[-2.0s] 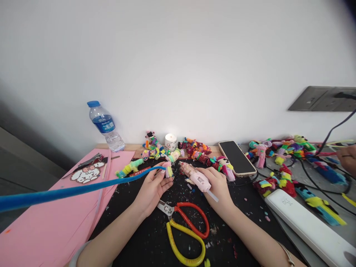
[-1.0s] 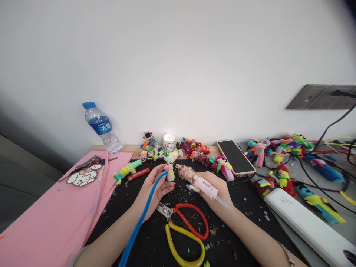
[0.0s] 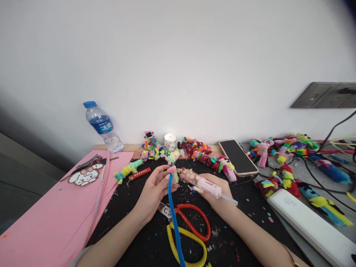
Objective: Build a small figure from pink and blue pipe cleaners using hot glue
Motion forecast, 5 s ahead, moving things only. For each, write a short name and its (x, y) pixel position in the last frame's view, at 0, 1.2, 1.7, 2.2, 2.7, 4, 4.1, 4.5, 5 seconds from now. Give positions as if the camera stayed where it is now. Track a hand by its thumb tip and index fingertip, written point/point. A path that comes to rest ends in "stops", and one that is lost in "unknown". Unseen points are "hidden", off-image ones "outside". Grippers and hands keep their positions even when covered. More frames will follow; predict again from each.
pink hot glue gun: (202, 183) (198, 184) (198, 183) (199, 183) (199, 181) (199, 178) (197, 176) (192, 179) (192, 177)
small pink and yellow pipe cleaner figure: (174, 174) (172, 174) (173, 175) (172, 174) (172, 174) (172, 174) (172, 174) (174, 176) (178, 180)
left hand: (171, 175)/(170, 167) (171, 175)/(170, 168) (171, 175)/(170, 168) (170, 174)/(170, 167) (170, 174)/(169, 167) (170, 174)/(169, 166) (169, 174)/(169, 166) (171, 175)/(171, 168) (177, 179)/(176, 172)
right hand: (196, 186)/(195, 182) (196, 188)/(195, 187) (195, 187)/(197, 188) (195, 186)/(197, 187) (196, 186)/(198, 188) (198, 181)/(197, 182) (198, 182)/(197, 176) (205, 187)/(197, 170) (190, 203)/(180, 191)

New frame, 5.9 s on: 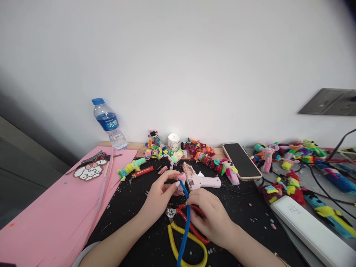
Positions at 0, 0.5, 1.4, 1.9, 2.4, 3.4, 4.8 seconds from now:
small pink and yellow pipe cleaner figure: (181, 183) (180, 185) (184, 188) (186, 191) (186, 192) (187, 195) (187, 195)
long blue pipe cleaner: (187, 223) (217, 218) (226, 216) (225, 217) (223, 217) (217, 219) (219, 221)
left hand: (180, 182)/(182, 175) (179, 183)/(182, 176) (182, 183)/(184, 179) (181, 186)/(183, 180) (181, 188)/(184, 183) (182, 190)/(185, 183) (183, 190)/(186, 187)
right hand: (193, 206)/(186, 207) (198, 195)/(196, 194) (200, 187)/(197, 192) (200, 189)/(196, 196) (197, 190)/(194, 199) (196, 193)/(191, 200) (195, 193)/(191, 201)

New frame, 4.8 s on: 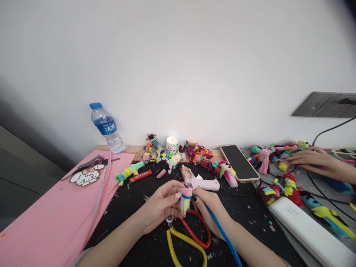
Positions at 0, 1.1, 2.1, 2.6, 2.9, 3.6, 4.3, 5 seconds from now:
long blue pipe cleaner: (218, 225) (218, 226) (219, 228) (227, 237) (227, 238) (225, 238) (225, 242) (225, 242)
right hand: (193, 196)/(190, 204) (194, 197)/(189, 200) (193, 196)/(188, 200) (193, 195)/(189, 195) stops

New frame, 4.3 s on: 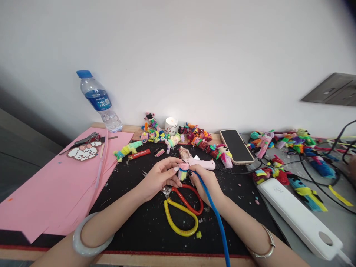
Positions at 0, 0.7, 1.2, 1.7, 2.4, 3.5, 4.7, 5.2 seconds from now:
pink hot glue gun: (192, 159) (192, 159) (192, 159) (192, 159) (192, 159) (192, 159) (190, 162) (200, 161)
small pink and yellow pipe cleaner figure: (183, 172) (183, 172) (183, 172) (184, 173) (185, 172) (175, 160) (174, 158) (173, 157)
long blue pipe cleaner: (216, 211) (216, 211) (217, 211) (211, 211) (206, 204) (162, 190) (147, 186) (139, 183)
left hand: (180, 168)/(183, 165) (181, 168)/(183, 164) (181, 168)/(183, 165) (182, 169)/(184, 167) (186, 180)/(187, 165) (175, 162)/(173, 152) (175, 160)/(172, 150) (173, 158)/(171, 149)
right hand: (192, 172)/(186, 173) (191, 173)/(186, 173) (193, 173)/(187, 174) (192, 177)/(188, 179) (192, 174)/(191, 179) (196, 169)/(198, 178) (201, 169)/(195, 157) (195, 165)/(196, 163)

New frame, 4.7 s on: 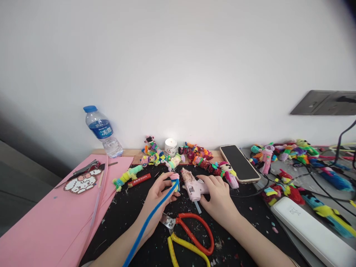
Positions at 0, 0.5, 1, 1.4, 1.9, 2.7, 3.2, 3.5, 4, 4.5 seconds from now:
pink hot glue gun: (193, 186) (203, 185) (202, 188) (202, 189) (202, 187) (203, 187) (203, 186) (203, 185) (203, 182) (192, 190)
long blue pipe cleaner: (147, 220) (139, 217) (139, 216) (137, 220) (132, 227) (130, 230) (129, 229) (128, 229) (126, 228) (140, 241)
right hand: (205, 193)/(198, 178) (199, 188)/(199, 186) (197, 191)/(199, 191) (196, 192)/(199, 191) (198, 191)/(202, 193) (197, 191)/(202, 193) (198, 190)/(202, 191) (198, 189)/(202, 191) (202, 186)/(201, 184) (200, 198)/(194, 182)

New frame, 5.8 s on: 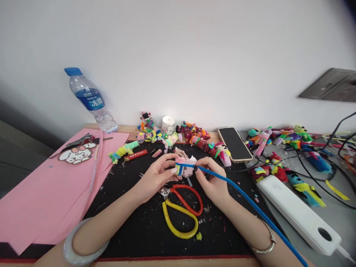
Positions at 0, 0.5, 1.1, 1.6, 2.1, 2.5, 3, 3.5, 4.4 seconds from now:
long blue pipe cleaner: (248, 198) (247, 200) (244, 201) (242, 202) (246, 209) (245, 210) (247, 210) (246, 211) (220, 221)
left hand: (178, 169)/(180, 158) (176, 170)/(178, 156) (176, 169)/(178, 157) (181, 173)/(179, 158) (181, 173)/(181, 160) (181, 175)/(180, 161) (181, 172)/(180, 162) (181, 172)/(179, 162) (179, 174)/(183, 166)
right hand: (197, 169)/(195, 168) (195, 167)/(194, 171) (193, 168)/(192, 172) (192, 170)/(191, 174) (191, 171)/(190, 175) (191, 170)/(190, 175) (192, 170)/(190, 174) (191, 171)/(190, 174) (188, 179)/(185, 182)

